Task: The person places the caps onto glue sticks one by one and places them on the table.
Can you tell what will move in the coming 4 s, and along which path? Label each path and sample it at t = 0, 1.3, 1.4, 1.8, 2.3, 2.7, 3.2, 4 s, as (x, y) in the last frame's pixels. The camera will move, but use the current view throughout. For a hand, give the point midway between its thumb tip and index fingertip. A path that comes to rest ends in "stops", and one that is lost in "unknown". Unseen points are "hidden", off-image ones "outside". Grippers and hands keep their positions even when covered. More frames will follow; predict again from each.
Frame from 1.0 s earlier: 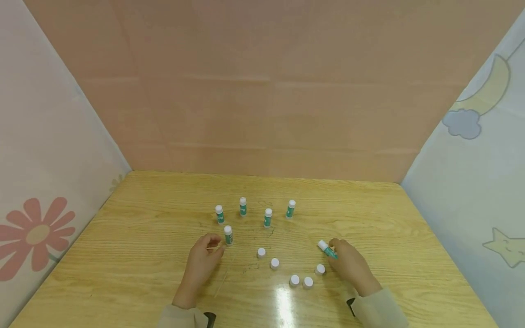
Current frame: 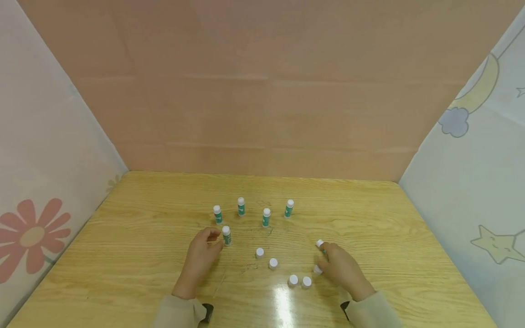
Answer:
teal and white glue stick: (226, 237) (228, 235) (228, 235) (227, 236) (227, 236) (227, 236) (231, 235) (240, 245)
white glue stick cap: (317, 270) (317, 269) (317, 269) (317, 269) (318, 269) (318, 270) (315, 260) (310, 257)
left hand: (224, 240) (229, 234) (230, 235) (232, 237) (232, 239) (232, 237) (238, 240) (245, 252)
right hand: (324, 260) (318, 273) (319, 274) (319, 275) (321, 276) (321, 275) (317, 267) (312, 264)

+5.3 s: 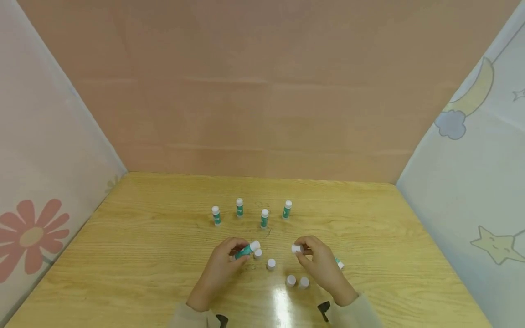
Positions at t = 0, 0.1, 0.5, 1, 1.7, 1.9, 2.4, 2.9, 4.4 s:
teal and white glue stick: (245, 251) (246, 252) (249, 253) (253, 255) (255, 255) (256, 257) (260, 259) (260, 261) (261, 265)
white glue stick cap: (297, 249) (297, 249) (295, 248) (290, 250) (286, 251) (284, 252) (283, 253) (281, 256) (277, 261)
left hand: (253, 255) (253, 256) (257, 257) (260, 260) (264, 260) (265, 261) (269, 264) (269, 266) (269, 271)
right hand: (300, 254) (300, 254) (299, 254) (294, 254) (290, 255) (288, 256) (287, 258) (283, 260) (278, 266)

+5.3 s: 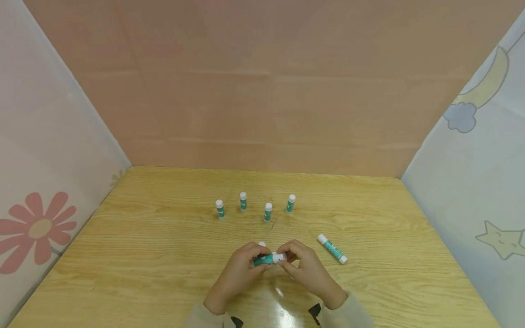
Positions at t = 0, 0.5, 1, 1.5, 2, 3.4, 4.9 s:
teal and white glue stick: (266, 260) (266, 260) (263, 261) (259, 260) (254, 259) (234, 254) (221, 251)
white glue stick cap: (279, 257) (278, 258) (276, 258) (271, 255) (265, 252) (245, 246) (229, 244)
left hand: (275, 266) (275, 267) (272, 268) (267, 265) (263, 263) (241, 258) (226, 257)
right hand: (281, 262) (280, 262) (283, 263) (291, 262) (296, 261) (308, 265) (310, 268)

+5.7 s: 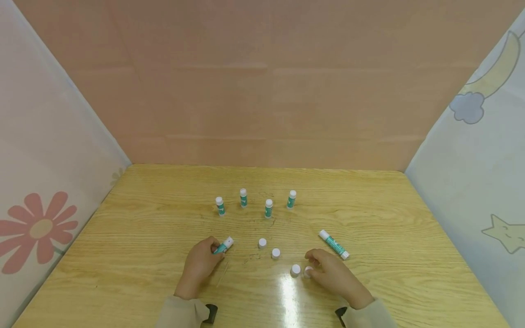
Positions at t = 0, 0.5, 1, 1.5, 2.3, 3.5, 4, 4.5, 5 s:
white glue stick cap: (308, 272) (308, 272) (308, 272) (308, 272) (308, 272) (310, 268) (308, 262) (306, 255) (306, 253)
left hand: (224, 254) (224, 254) (224, 254) (225, 255) (224, 253) (216, 235) (213, 231) (214, 224) (216, 219)

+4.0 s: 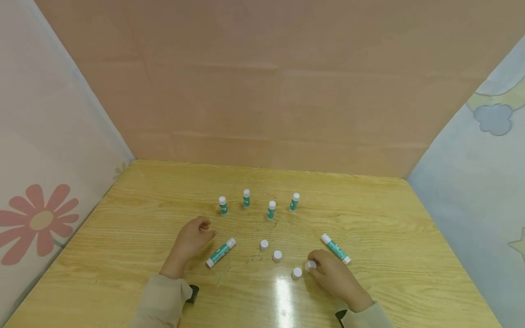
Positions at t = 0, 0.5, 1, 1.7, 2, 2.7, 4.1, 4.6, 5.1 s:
white glue stick cap: (310, 265) (308, 258) (308, 257) (304, 251) (301, 252) (300, 253) stops
left hand: (215, 230) (217, 224) (219, 219) (219, 215) (220, 214) (222, 209) (225, 206) stops
right hand: (311, 269) (310, 263) (310, 262) (306, 256) (305, 255) (303, 257) stops

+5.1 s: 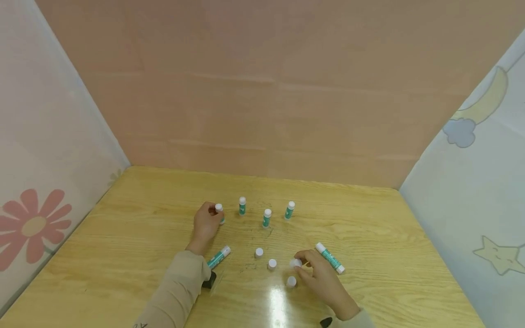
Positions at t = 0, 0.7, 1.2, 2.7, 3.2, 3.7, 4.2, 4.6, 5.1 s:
white glue stick cap: (295, 263) (295, 259) (297, 258) (296, 255) (292, 254) (289, 256) (282, 259) (279, 261) (277, 262)
teal and white glue stick: (220, 214) (224, 215) (231, 222) (246, 241) (252, 251) (257, 256) (258, 258) stops
left hand: (223, 213) (228, 215) (238, 224) (256, 247) (263, 257) (269, 261) (270, 265) stops
right hand: (299, 267) (299, 263) (301, 264) (301, 262) (298, 262) (293, 263) (287, 266) (284, 267) (282, 268)

